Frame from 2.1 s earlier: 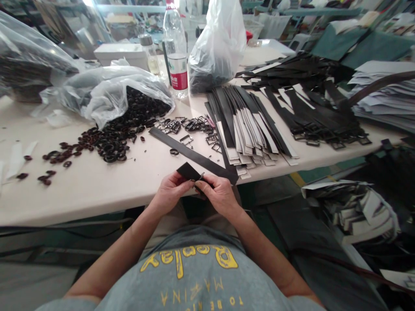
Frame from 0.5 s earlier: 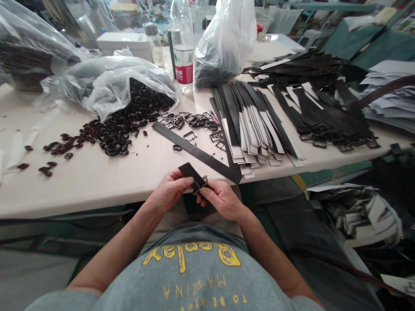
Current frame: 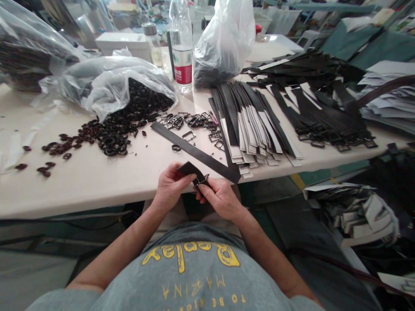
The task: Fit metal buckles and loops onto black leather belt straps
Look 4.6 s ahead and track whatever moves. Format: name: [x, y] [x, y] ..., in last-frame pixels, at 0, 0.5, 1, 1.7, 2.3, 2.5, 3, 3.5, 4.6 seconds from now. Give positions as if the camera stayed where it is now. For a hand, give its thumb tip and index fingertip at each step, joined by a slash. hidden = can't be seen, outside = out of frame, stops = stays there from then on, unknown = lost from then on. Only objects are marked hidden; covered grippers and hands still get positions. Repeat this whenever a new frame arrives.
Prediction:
black leather strap: [193, 173] [202, 184] [206, 194] [224, 201] [196, 148] [203, 147] [197, 139] [200, 135] [193, 135]
rectangular metal buckle: [202, 181] [207, 179] [203, 192] hidden hidden hidden hidden hidden hidden
dark oval ring loop: [176, 148] [176, 148] [176, 148] [176, 148] [176, 148] [176, 148] [176, 148] [176, 148] [189, 156]
left hand: [196, 176]/[189, 173] [196, 185]/[200, 182] [196, 200]/[198, 193] [197, 220]/[197, 220] [195, 179]/[196, 179] [203, 178]/[203, 183] [207, 173]/[204, 180] [173, 151]/[173, 152] [194, 159]/[190, 155]
right hand: [198, 185]/[199, 195] [203, 180]/[205, 193] [208, 196]/[214, 207] [212, 170]/[225, 173] [193, 182]/[192, 175] [195, 175]/[190, 169] [200, 161]/[192, 165] [203, 153]/[197, 158] [196, 155]/[195, 164]

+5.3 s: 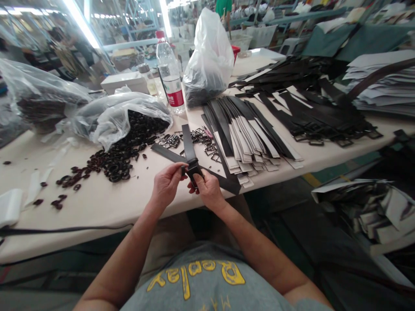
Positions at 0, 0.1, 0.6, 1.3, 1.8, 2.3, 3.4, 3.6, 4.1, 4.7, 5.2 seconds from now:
black leather strap: [190, 153] [189, 152] [183, 154] [186, 155] [186, 155] [178, 160] [181, 161] [216, 136] [296, 114] hidden hidden
dark oval ring loop: [184, 171] [187, 169] [188, 172] [194, 176] [194, 175] hidden hidden hidden hidden hidden hidden
left hand: [184, 168]/[188, 167] [183, 169]/[190, 166] [189, 172]/[189, 171] [195, 180]/[194, 185] [193, 176]/[189, 183] [181, 158]/[191, 162] [189, 173]/[192, 173] [189, 172]/[194, 173] [193, 175]/[195, 174] [177, 185]/[185, 192] [184, 201]/[190, 196]
right hand: [194, 172]/[192, 179] [192, 174]/[192, 181] [188, 179]/[188, 184] [196, 177]/[194, 185] [195, 177]/[194, 183] [187, 178]/[189, 181] [186, 188]/[190, 180] [227, 163]/[229, 163] [309, 118]/[311, 117] [197, 176]/[197, 168] [196, 171]/[195, 168]

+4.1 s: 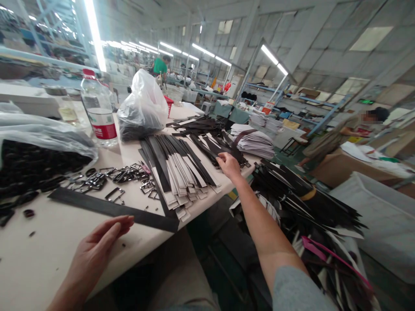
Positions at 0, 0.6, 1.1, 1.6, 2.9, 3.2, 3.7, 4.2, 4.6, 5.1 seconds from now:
black leather strap: [113, 210] [114, 208] [109, 209] [107, 259] [129, 255] [145, 235] [159, 215] [143, 215] stops
small black keeper loop: hidden hidden hidden hidden hidden hidden hidden hidden [88, 166] [106, 193]
left hand: [122, 221]/[126, 218] [93, 244]/[108, 251] [104, 265]/[115, 253] [62, 244]/[68, 249] [126, 258]/[129, 249] [129, 253]/[132, 259] [126, 207]/[130, 206] [79, 171]/[85, 170] [91, 172]/[89, 170] [106, 198]/[104, 203]
right hand: [217, 156]/[218, 155] [130, 219]/[130, 209] [128, 214]/[127, 210] [160, 252]/[165, 258] [134, 254]/[136, 259] [150, 233]/[150, 238] [164, 216]/[165, 219] [148, 216]/[148, 219] stops

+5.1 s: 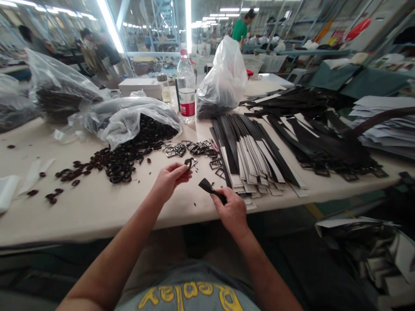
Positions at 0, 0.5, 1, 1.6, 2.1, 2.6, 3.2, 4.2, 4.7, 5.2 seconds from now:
black leather strap: [212, 190] [204, 199] [203, 204] [203, 205] [203, 203] [207, 201] [207, 197] [216, 195] stops
small black keeper loop: [189, 162] [192, 192] [194, 198] [195, 199] [196, 197] [204, 198] [213, 203] hidden hidden hidden
left hand: [189, 167]/[186, 170] [191, 187]/[192, 194] [197, 188]/[198, 188] [198, 186]/[196, 192] [200, 182]/[203, 193] [205, 191]/[211, 189] [203, 193]/[200, 197] [193, 164]/[194, 167] [192, 163]/[193, 161] [190, 162]/[193, 161]
right hand: [214, 194]/[214, 195] [206, 201]/[206, 204] [205, 206]/[204, 209] [203, 207]/[202, 199] [207, 206]/[201, 202] [207, 205]/[206, 198] [214, 209]/[212, 206] [217, 200]/[217, 210] stops

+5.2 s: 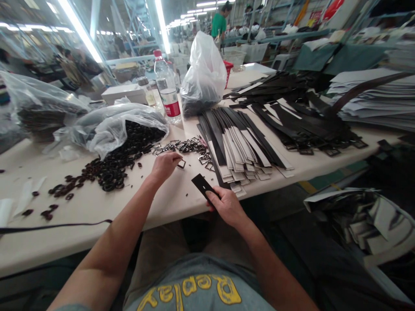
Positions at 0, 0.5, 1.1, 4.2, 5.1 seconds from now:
black leather strap: [206, 187] [194, 193] [192, 196] [199, 211] [182, 171]
rectangular metal buckle: [181, 163] [184, 179] [182, 189] [179, 207] [181, 196]
left hand: [179, 160]/[182, 159] [182, 176]/[183, 175] [181, 185]/[182, 186] [186, 209]/[186, 212] [182, 199]/[185, 197]
right hand: [206, 192]/[208, 201] [201, 199]/[201, 208] [197, 200]/[197, 209] [206, 216]/[214, 226] [180, 201]/[181, 196]

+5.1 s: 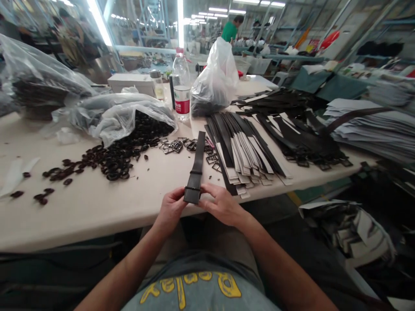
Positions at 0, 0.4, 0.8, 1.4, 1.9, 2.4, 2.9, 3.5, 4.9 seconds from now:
black leather strap: [197, 168] [202, 162] [202, 156] [201, 162] [197, 161] [197, 159] stops
rectangular metal buckle: [199, 192] [200, 188] [202, 183] hidden hidden hidden hidden hidden hidden
small black keeper loop: [195, 174] [201, 167] [203, 157] [201, 164] [198, 163] [198, 163] [198, 164] stops
dark oval ring loop: hidden hidden hidden hidden hidden [187, 174] [190, 177] [188, 178] [198, 179]
left hand: [195, 195]/[196, 193] [206, 193]/[204, 194] [189, 176]/[191, 179] [153, 149]/[154, 146] [155, 149]/[156, 151] [190, 181]/[184, 176] [192, 180]/[190, 178] [190, 177]/[191, 174] [197, 182]/[200, 180]
right hand: [196, 196]/[193, 192] [202, 183]/[193, 187] [203, 177]/[199, 179] [202, 180]/[199, 183] [198, 181]/[198, 185] [200, 179]/[201, 183] [200, 179]/[198, 182] [195, 184]/[196, 187] [198, 182]/[195, 182]

